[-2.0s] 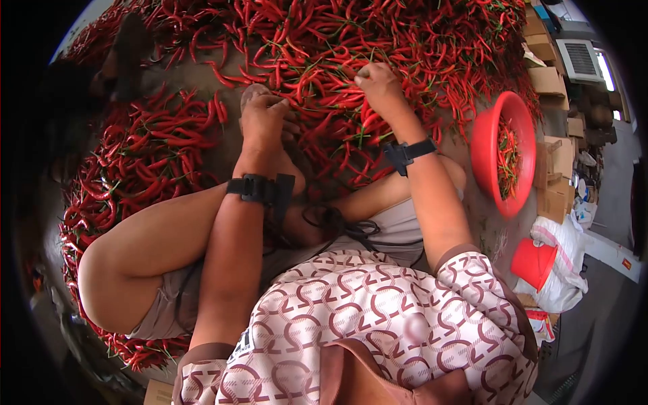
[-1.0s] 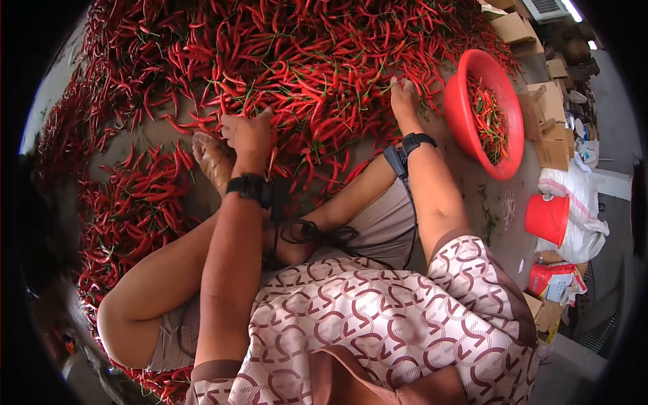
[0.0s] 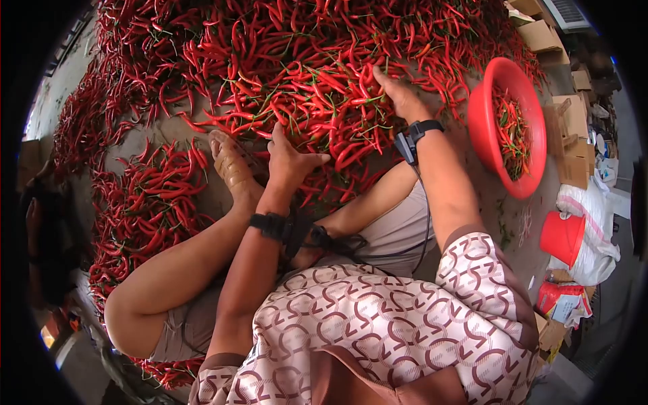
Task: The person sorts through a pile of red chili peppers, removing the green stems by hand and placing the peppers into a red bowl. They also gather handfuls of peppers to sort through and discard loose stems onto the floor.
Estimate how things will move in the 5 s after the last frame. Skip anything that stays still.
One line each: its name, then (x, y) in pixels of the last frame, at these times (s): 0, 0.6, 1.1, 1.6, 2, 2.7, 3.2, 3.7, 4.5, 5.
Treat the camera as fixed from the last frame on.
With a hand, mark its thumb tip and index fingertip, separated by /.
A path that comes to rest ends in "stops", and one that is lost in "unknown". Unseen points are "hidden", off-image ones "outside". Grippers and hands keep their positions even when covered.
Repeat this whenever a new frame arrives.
large bunch of red chili peppers: (334, 109) (322, 109) (320, 113) (320, 115) (306, 115) (322, 117) (349, 101) (271, 100) hidden (141, 389)
left hand: (324, 155)/(280, 123) (310, 148)/(284, 122) (281, 135)/(285, 118) (292, 141)/(288, 123) (301, 145)/(283, 126) (341, 154)/(288, 119) (362, 178)/(300, 118) (306, 182)/(218, 131) unknown
right hand: (375, 66)/(374, 71) (357, 73)/(344, 76) (350, 76)/(330, 87) (345, 86)/(337, 90) (329, 78)/(319, 88) (338, 96)/(327, 98) (389, 94)/(367, 90) (325, 71)/(298, 77) unknown

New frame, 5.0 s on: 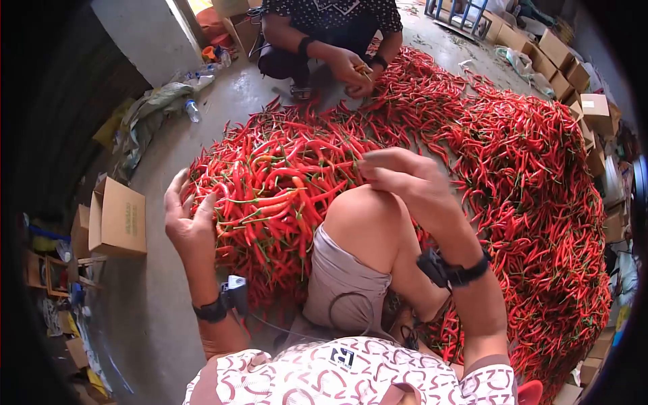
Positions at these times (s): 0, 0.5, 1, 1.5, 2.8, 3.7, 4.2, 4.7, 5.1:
left hand: (219, 197)/(195, 170) (325, 202)/(319, 167) (245, 214)/(236, 189) (413, 275)/(426, 257) (438, 330)/(449, 310) (452, 321)/(463, 305) (462, 319)/(463, 310) stops
right hand: (378, 172)/(366, 158) (467, 222)/(459, 214) (491, 251)/(484, 244) (499, 307)/(497, 306) (472, 335)/(473, 339) (518, 317)/(517, 316) (489, 314)/(489, 315) (495, 310)/(494, 310) (475, 318)/(477, 314)

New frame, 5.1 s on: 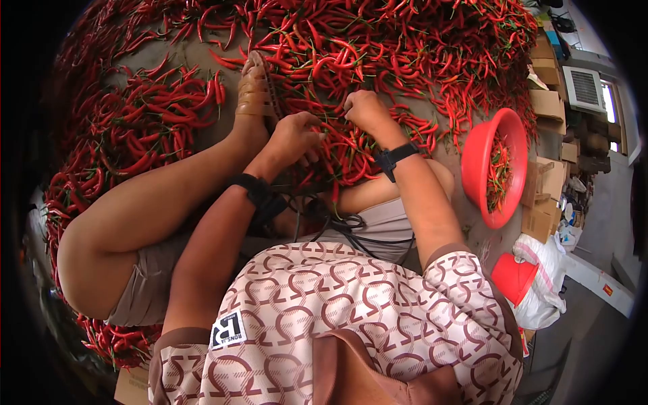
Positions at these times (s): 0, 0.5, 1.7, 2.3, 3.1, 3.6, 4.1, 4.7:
yellow-orange chili pepper: hidden hidden hidden hidden hidden (390, 128) (375, 119) (371, 118)
left hand: (323, 136)/(319, 124) (324, 135)/(320, 126) (327, 137)/(323, 125) (327, 173)/(308, 151) (328, 169)/(307, 145) (324, 163)/(309, 150) (327, 161)/(313, 151) (324, 162)/(307, 152)
right hand: (349, 112)/(347, 106) (340, 98)/(338, 94) (506, 188)/(507, 186) (392, 128)/(388, 112) (353, 131)/(359, 129) (401, 108)/(400, 105) (394, 108)/(398, 112) (392, 104)/(391, 113)

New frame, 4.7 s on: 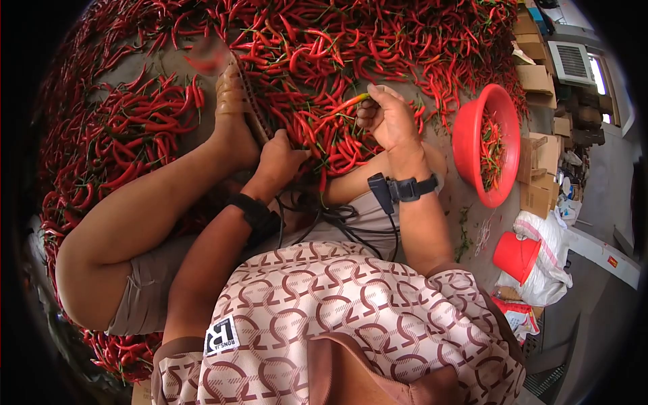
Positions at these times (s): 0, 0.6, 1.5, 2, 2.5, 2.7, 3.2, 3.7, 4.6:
yellow-orange chili pepper: (349, 103) (339, 116) hidden hidden hidden hidden hidden hidden hidden
bunch of red chili peppers: (336, 144) (328, 137) (289, 56) (286, 54) (280, 53) (279, 55) (274, 50) (265, 59) (283, 61)
left hand: (308, 153)/(290, 145) (326, 148)/(294, 132) (280, 74)/(269, 68) (291, 71)/(257, 76) (293, 72)/(257, 77) (294, 71)/(257, 75) (295, 69)/(264, 70) (278, 84)/(262, 70) (299, 82)/(270, 66)
right hand: (369, 86)/(370, 95) (342, 109)/(357, 107) (352, 17)/(352, 13) (337, 29)/(346, 28) (308, 30)/(320, 39) (303, 37)/(317, 40) (294, 47)/(301, 45) (353, 61)/(355, 52) (309, 42)/(313, 48)

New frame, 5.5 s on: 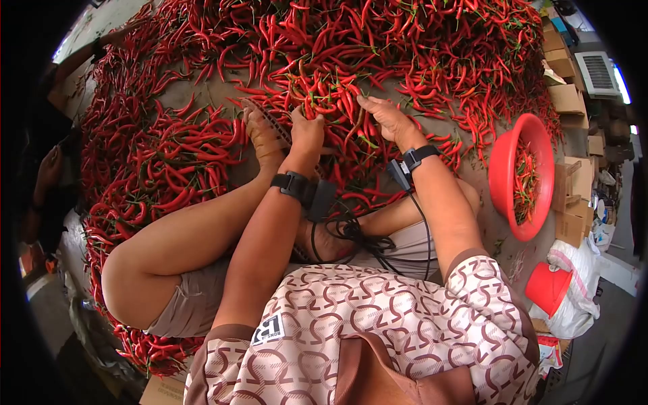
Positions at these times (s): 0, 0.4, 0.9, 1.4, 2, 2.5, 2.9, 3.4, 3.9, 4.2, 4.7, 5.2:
bunch of red chili peppers: (329, 101) (319, 94) (322, 97) (325, 100) (334, 109) (336, 113) (336, 108) (328, 100) (355, 96) (368, 106) (410, 119) (418, 120)
left hand: (330, 113)/(307, 107) (323, 105)/(300, 110) (322, 109)/(304, 109) (341, 119)/(310, 102) (333, 130)/(314, 105) (332, 129)/(317, 106) (342, 127)/(318, 106) (354, 127)/(319, 99) (368, 143)/(352, 99) (384, 143)/(388, 103) (430, 160)/(448, 126) (440, 171)/(455, 144)
right hand: (356, 97)/(358, 98) (340, 94)/(339, 94) (349, 91)/(354, 93) (355, 84)/(342, 93) (354, 104)/(362, 93) (362, 136)/(366, 134) (375, 90)/(381, 91) (344, 87)/(346, 91) (389, 99)/(368, 96) (401, 119)/(378, 114) unknown

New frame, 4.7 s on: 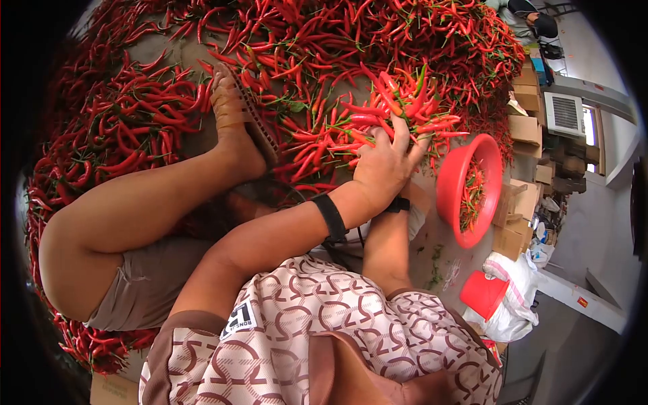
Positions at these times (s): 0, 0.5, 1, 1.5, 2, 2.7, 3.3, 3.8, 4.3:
bunch of red chili peppers: (403, 113) (415, 115) (383, 109) (352, 121) (346, 126) (333, 129) (344, 123) stops
thin orange-red chili pepper: hidden hidden hidden hidden hidden (355, 115) (366, 103) (399, 118) (387, 129)
left hand: (399, 158)/(425, 129) (408, 169)/(430, 146) (379, 160)/(396, 141) (352, 165)/(367, 141) (348, 163)/(360, 147) (349, 172)/(363, 152) (350, 169)/(363, 155) (349, 167)/(365, 152) (363, 162)/(360, 129)

